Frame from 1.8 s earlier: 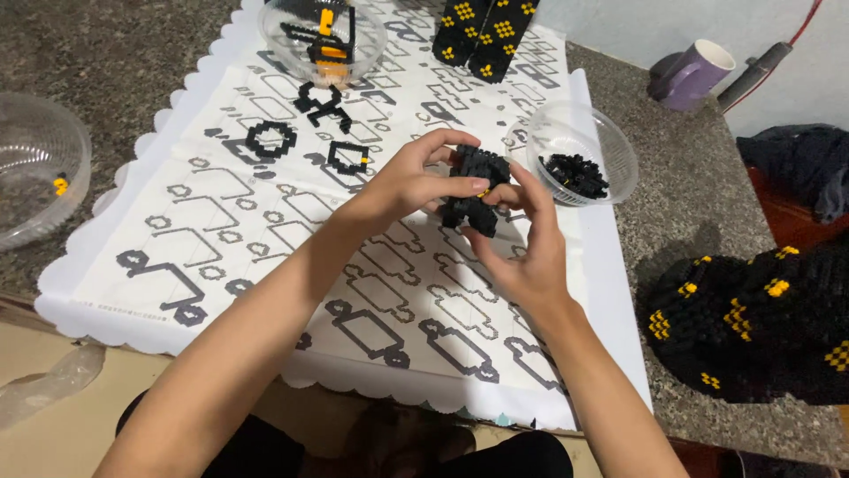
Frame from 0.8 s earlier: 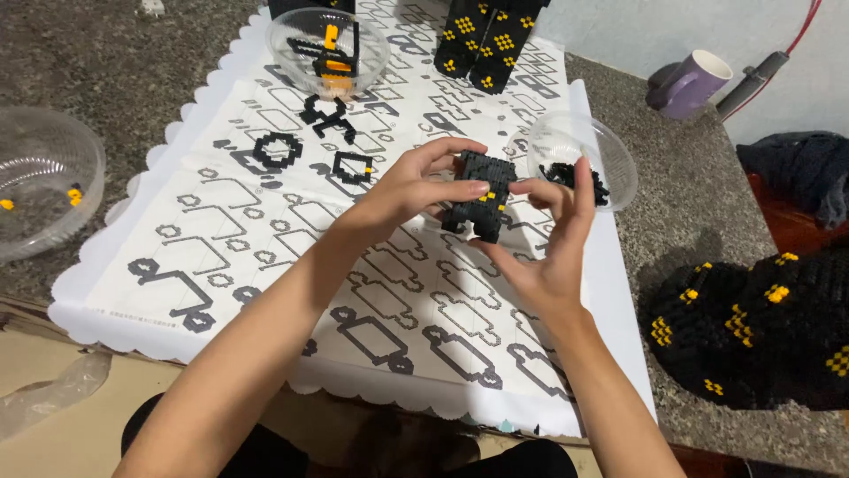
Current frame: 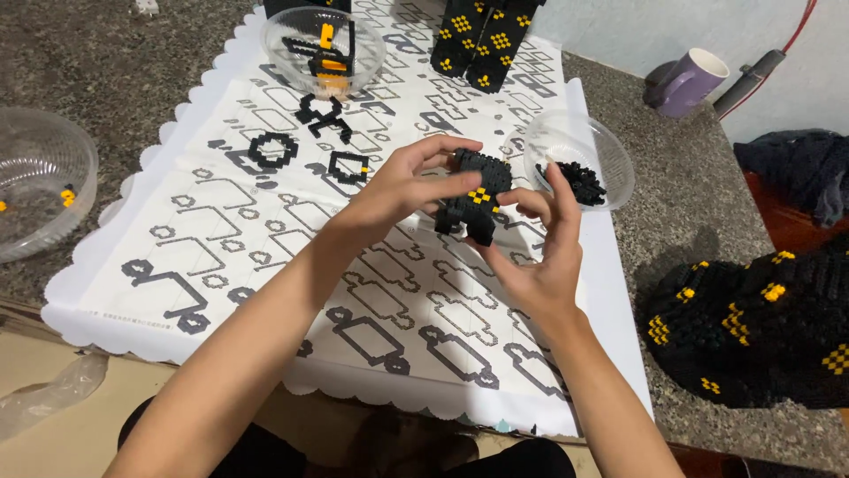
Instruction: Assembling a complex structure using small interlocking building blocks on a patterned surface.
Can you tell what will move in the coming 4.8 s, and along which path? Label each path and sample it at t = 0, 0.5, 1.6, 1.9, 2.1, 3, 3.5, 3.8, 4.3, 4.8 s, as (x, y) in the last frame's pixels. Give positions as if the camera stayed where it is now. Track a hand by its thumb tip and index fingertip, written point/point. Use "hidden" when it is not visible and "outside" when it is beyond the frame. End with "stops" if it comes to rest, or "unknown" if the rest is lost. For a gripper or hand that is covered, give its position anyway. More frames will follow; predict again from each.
small black and yellow block model: (474, 195) (470, 194) (485, 182) (465, 196) (451, 211) (493, 194) (495, 191) (491, 194) (470, 201) (466, 204)
small white hammer: hidden hidden hidden hidden hidden (429, 181) (441, 191) (434, 198) (410, 191) (402, 191)
left hand: (483, 180)/(483, 145) (479, 163)/(478, 149) (466, 192)/(478, 124) (448, 203)/(471, 151) (423, 191)/(451, 159) (405, 179)/(411, 180) (404, 183)/(417, 188) (402, 189)/(414, 191) (396, 190)/(397, 186) (367, 161)/(374, 161)
right hand: (469, 233)/(555, 164) (468, 231)/(535, 170) (490, 222)/(555, 155) (443, 246)/(501, 155) (434, 261)/(453, 206) (470, 230)/(496, 194) (473, 231)/(494, 192) (470, 237)/(489, 195) (454, 239)/(486, 189) (455, 241)/(483, 192)

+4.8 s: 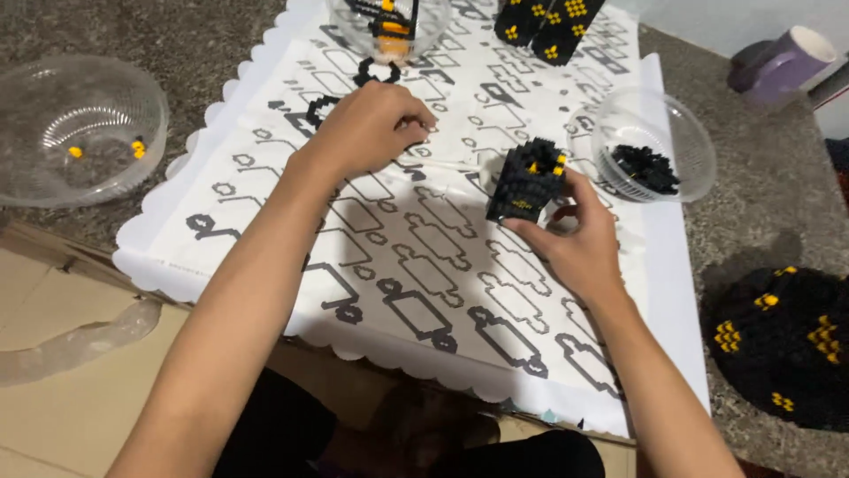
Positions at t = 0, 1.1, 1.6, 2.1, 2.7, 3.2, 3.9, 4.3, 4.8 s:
small black and yellow block model: (527, 182) (528, 181) (511, 193) (507, 200) stops
left hand: (425, 129)/(431, 130) (426, 135)/(432, 139) (431, 137)/(419, 147) (442, 143)/(446, 142) (442, 139)/(444, 141) stops
right hand: (510, 220)/(545, 170) (510, 213)/(545, 164) (502, 228)/(534, 174) (587, 175)/(576, 163) (602, 174)/(602, 151) (641, 152)/(622, 138) (653, 152)/(641, 127) (638, 162)/(638, 139) (607, 176)/(606, 142)

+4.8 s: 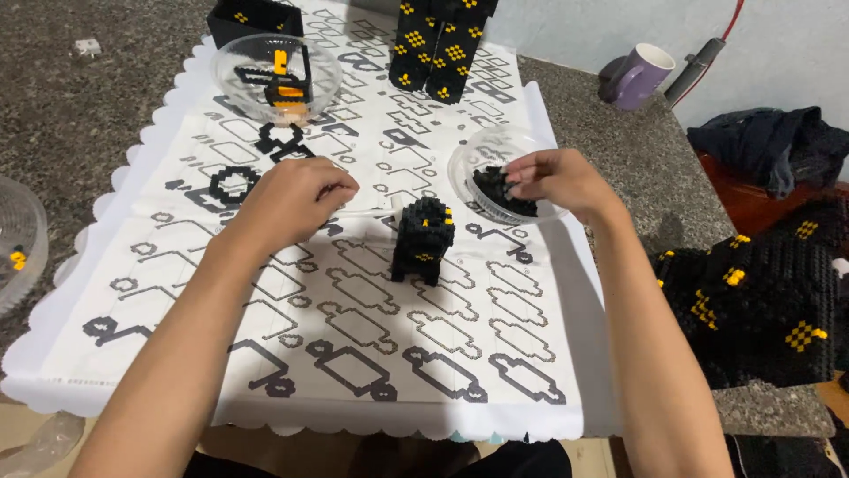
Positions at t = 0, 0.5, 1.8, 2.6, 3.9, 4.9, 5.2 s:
tiny black brick: hidden hidden (525, 181) (463, 182) (423, 212) hidden hidden
left hand: (349, 191)/(355, 190) (349, 193)/(355, 192) (350, 194)/(356, 195) (401, 213)/(413, 182) (417, 221)/(420, 188) (385, 185)/(387, 174) (385, 185)/(388, 178)
right hand: (513, 199)/(507, 168) (525, 195)/(512, 152) (531, 178)/(516, 149) (463, 197)/(485, 169) (421, 232)/(442, 186) (569, 170)/(577, 152) (579, 177)/(584, 164)

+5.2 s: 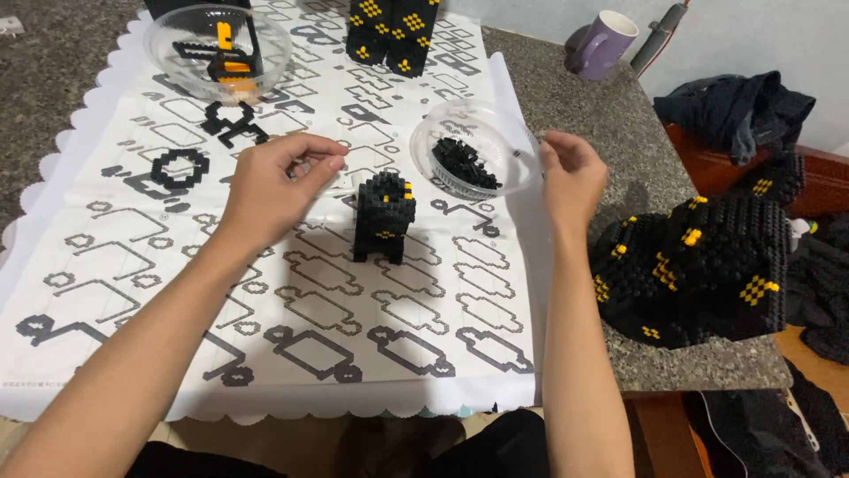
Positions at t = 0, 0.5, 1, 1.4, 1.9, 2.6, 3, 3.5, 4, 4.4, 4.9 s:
clear bowl of black bricks: (475, 150) (465, 158) (453, 175) stops
curved black brick strip: (243, 130) (243, 130) (243, 130) (243, 130) (243, 130) (243, 130) (243, 130) (243, 130) (243, 130) (248, 132) (295, 108)
left hand: (337, 163)/(340, 155) (337, 161)/(342, 155) (335, 155)/(334, 146) (281, 108)/(292, 105) (261, 100)/(276, 98) (269, 121)/(283, 123) (301, 132)/(311, 135) (294, 122)/(301, 126) (193, 71)/(199, 69) (229, 145)/(232, 122) (271, 133)/(289, 127)
right hand: (542, 148)/(546, 134) (527, 176)/(516, 143) (467, 205)/(459, 180) (473, 197)/(459, 188) (468, 182)/(460, 171) (479, 170)/(463, 161) (475, 164)/(474, 153) (453, 195)/(447, 171) (469, 174)/(461, 156) (463, 174)/(456, 153) (421, 142)/(418, 124)

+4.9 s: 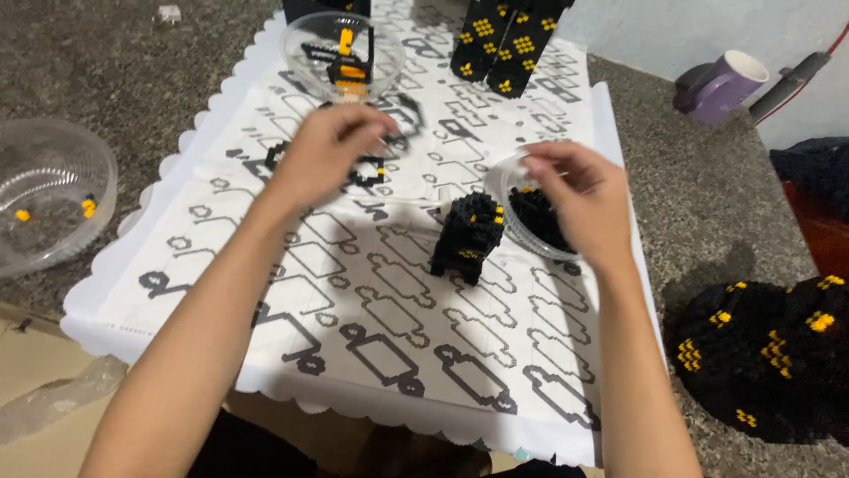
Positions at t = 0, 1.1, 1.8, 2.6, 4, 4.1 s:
curved black brick strip: (406, 116) (483, 157) (496, 148) (481, 178) (476, 148) (479, 145)
left hand: (378, 136)/(395, 132) (453, 181)/(458, 164) (453, 174)/(456, 161) (452, 187)/(443, 187) (426, 155)/(432, 143) (407, 151)/(418, 145)
right hand: (521, 165)/(521, 147) (471, 183)/(475, 174) (471, 176)/(481, 162) (467, 181)/(465, 173) (460, 186)/(469, 170) (461, 185)/(467, 171)

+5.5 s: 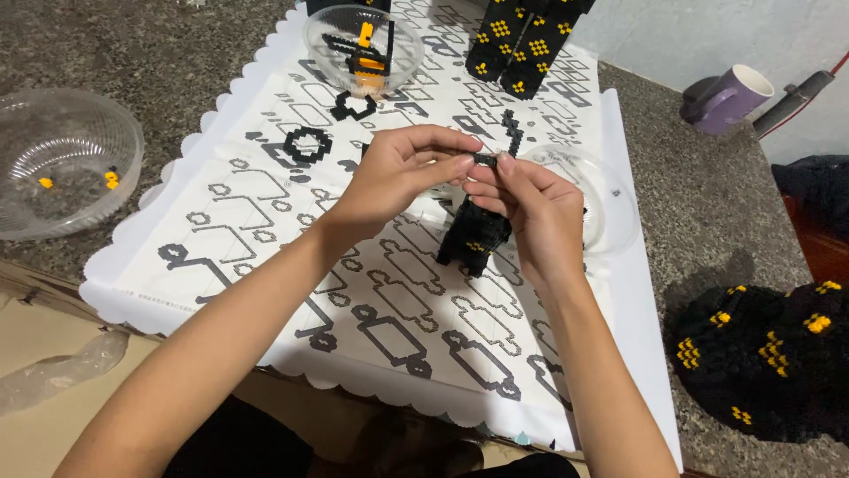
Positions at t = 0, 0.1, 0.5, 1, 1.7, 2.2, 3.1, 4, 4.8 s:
curved black brick strip: (511, 142) (511, 142) (511, 140) (514, 135) (384, 150) hidden hidden hidden hidden
tiny black brick: hidden hidden hidden hidden hidden (415, 115) (445, 154) (451, 180) (451, 177)
left hand: (469, 160)/(476, 141) (468, 160)/(475, 143) (472, 169)/(472, 161) (465, 155)/(473, 144) (374, 107)/(373, 106) (414, 116)/(424, 104) (441, 159)/(453, 147) (446, 184)/(455, 173) (448, 189)/(445, 175)
right hand: (501, 160)/(488, 165) (497, 162)/(488, 161) (486, 170)/(490, 149) (493, 166)/(515, 144) (472, 179)/(468, 165) (453, 215)/(469, 179) (441, 236)/(469, 172) (438, 232)/(451, 185) (438, 232)/(451, 183)

